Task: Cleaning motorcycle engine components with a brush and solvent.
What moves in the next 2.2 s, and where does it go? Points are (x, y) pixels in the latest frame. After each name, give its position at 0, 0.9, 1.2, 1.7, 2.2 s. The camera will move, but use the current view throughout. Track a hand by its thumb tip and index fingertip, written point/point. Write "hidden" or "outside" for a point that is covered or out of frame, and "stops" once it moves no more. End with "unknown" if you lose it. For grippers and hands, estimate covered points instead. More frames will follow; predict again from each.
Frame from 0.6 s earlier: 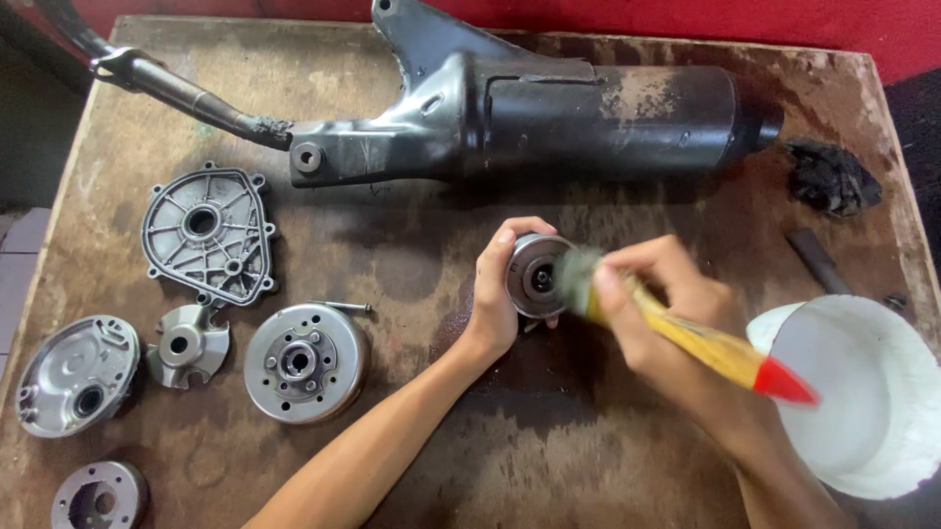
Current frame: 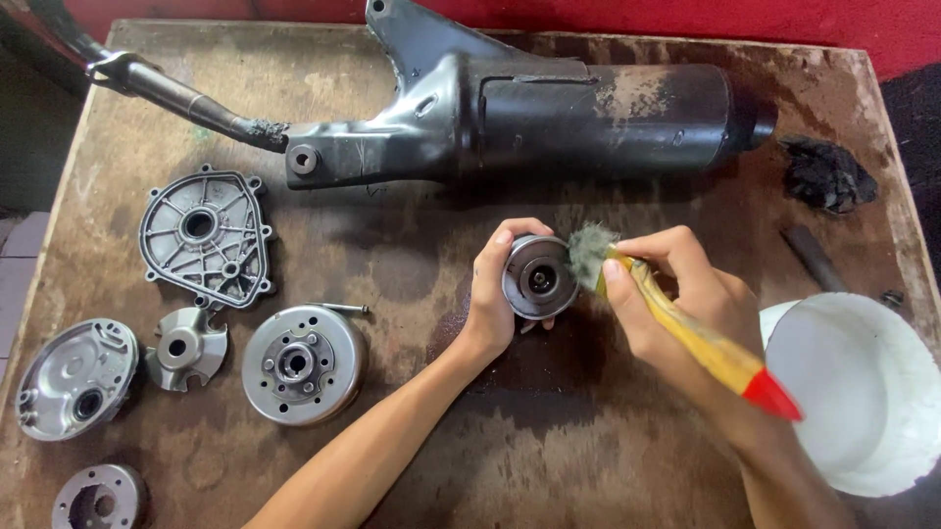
yellow paintbrush with red tip: (679, 325) (633, 354) (651, 364) (657, 347) (638, 349)
right hand: (601, 275)/(615, 258) (587, 300)/(601, 290) (606, 317)/(614, 313) (615, 298)/(620, 295) (605, 299)/(608, 296)

